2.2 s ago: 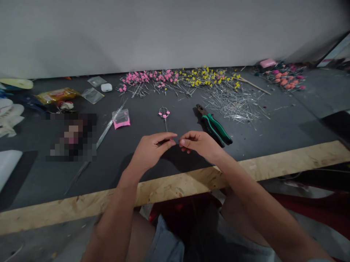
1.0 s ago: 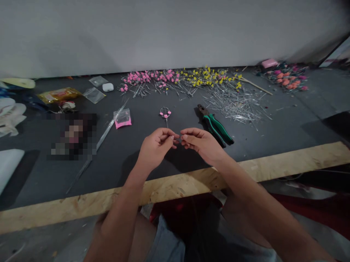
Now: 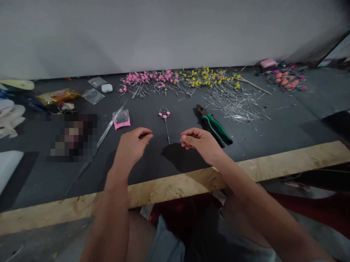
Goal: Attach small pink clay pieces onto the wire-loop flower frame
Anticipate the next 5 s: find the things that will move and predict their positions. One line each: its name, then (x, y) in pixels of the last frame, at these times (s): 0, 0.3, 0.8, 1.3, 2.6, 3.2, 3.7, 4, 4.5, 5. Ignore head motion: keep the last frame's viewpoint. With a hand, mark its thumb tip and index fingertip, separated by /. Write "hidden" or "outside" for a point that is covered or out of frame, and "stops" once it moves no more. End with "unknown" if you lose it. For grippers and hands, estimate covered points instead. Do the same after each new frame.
small pink clay piece: hidden hidden hidden hidden hidden (141, 138) (143, 138) (143, 137) (143, 144) (143, 145)
left hand: (153, 135)/(153, 134) (151, 134)/(150, 135) (164, 136)/(165, 135) (150, 133)/(151, 133) (145, 139)/(147, 134) (150, 150)/(142, 140) (152, 151)/(143, 139) (153, 151)/(143, 139) (153, 166)/(143, 152) (152, 149)/(145, 137)
right hand: (182, 137)/(182, 136) (182, 136)/(180, 137) (180, 141)/(179, 139) (180, 140)/(180, 140) (177, 120)/(174, 115) (183, 134)/(179, 133) (183, 136)/(180, 137) stops

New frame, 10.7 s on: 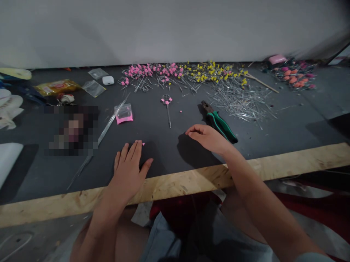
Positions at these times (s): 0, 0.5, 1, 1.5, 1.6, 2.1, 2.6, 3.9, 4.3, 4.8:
wire-loop flower frame with pink petals: (167, 106) (167, 106) (167, 106) (167, 106) (167, 106) (167, 106) (167, 106) (164, 145) stops
small pink clay piece: (143, 143) (141, 144) (152, 145) (175, 146) (180, 147) (185, 148) (170, 144) (153, 147) stops
left hand: (149, 158)/(141, 142) (144, 153)/(139, 143) (140, 143)/(141, 144) (169, 149)/(168, 146) (174, 150)/(172, 148) (177, 153)/(179, 147) (167, 146)/(170, 143) (154, 143)/(153, 142) (157, 147)/(157, 145) (157, 147)/(157, 145)
right hand: (189, 134)/(187, 137) (189, 134)/(186, 136) (189, 134)/(186, 136) (177, 151)/(173, 151) (177, 152)/(173, 152) (181, 148)/(180, 151) (176, 143)/(174, 145) (190, 160)/(181, 150) stops

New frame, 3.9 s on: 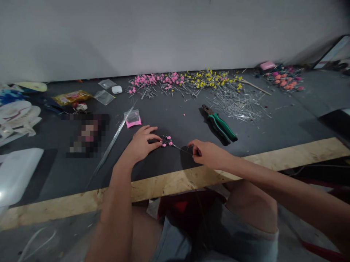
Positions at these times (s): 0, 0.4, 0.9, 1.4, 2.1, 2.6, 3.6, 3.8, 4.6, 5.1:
wire-loop flower frame with pink petals: (172, 144) (173, 144) (172, 145) (173, 145) (172, 144) (167, 131) (169, 115) stops
small pink clay piece: (164, 145) (165, 146) (165, 145) (165, 145) (164, 145) (160, 131) (164, 112) stops
small pink clay piece: (184, 114) (184, 114) (184, 114) (184, 114) (184, 114) (184, 114) (186, 113) (188, 113) (186, 123) (185, 133)
left hand: (162, 143)/(161, 143) (165, 146)/(165, 145) (165, 147)/(165, 145) (165, 147)/(164, 145) (163, 148)/(164, 143) (156, 135)/(155, 129) (171, 131)/(173, 126) (172, 130)/(174, 126) (177, 137)/(182, 135) (187, 136)/(187, 130)
right hand: (196, 157)/(187, 148) (195, 158)/(187, 150) (195, 158)/(187, 150) (195, 158)/(187, 150) (195, 157)/(188, 149) (187, 144)/(183, 138) (183, 118)/(183, 115) (185, 116)/(186, 111) (192, 128)/(191, 131) (185, 131)/(186, 138)

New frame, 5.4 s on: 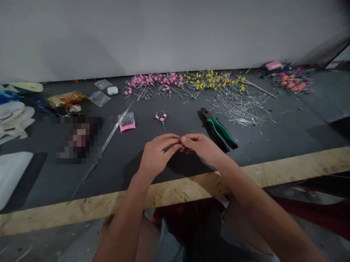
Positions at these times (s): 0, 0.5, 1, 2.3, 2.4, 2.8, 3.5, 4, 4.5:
left hand: (179, 144)/(181, 143) (158, 133)/(159, 135) (168, 133)/(167, 134) (155, 134)/(156, 134) (152, 135)/(153, 137) (142, 134)/(143, 133) (143, 134)/(143, 133) (150, 137)/(151, 136) (148, 137)/(149, 134)
right hand: (179, 139)/(177, 147) (180, 139)/(177, 135) (171, 143)/(167, 136) (177, 138)/(181, 126) (175, 135)/(180, 122) (173, 119)/(178, 109) stops

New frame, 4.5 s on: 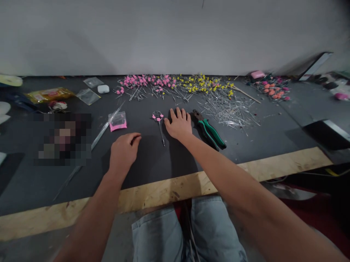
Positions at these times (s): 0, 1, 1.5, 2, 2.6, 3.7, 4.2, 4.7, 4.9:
left hand: (140, 137)/(141, 135) (142, 138)/(143, 137) (143, 154)/(140, 143) (148, 153)/(140, 140) (148, 156)/(138, 142) (145, 153)/(138, 143) (145, 153)/(139, 143) stops

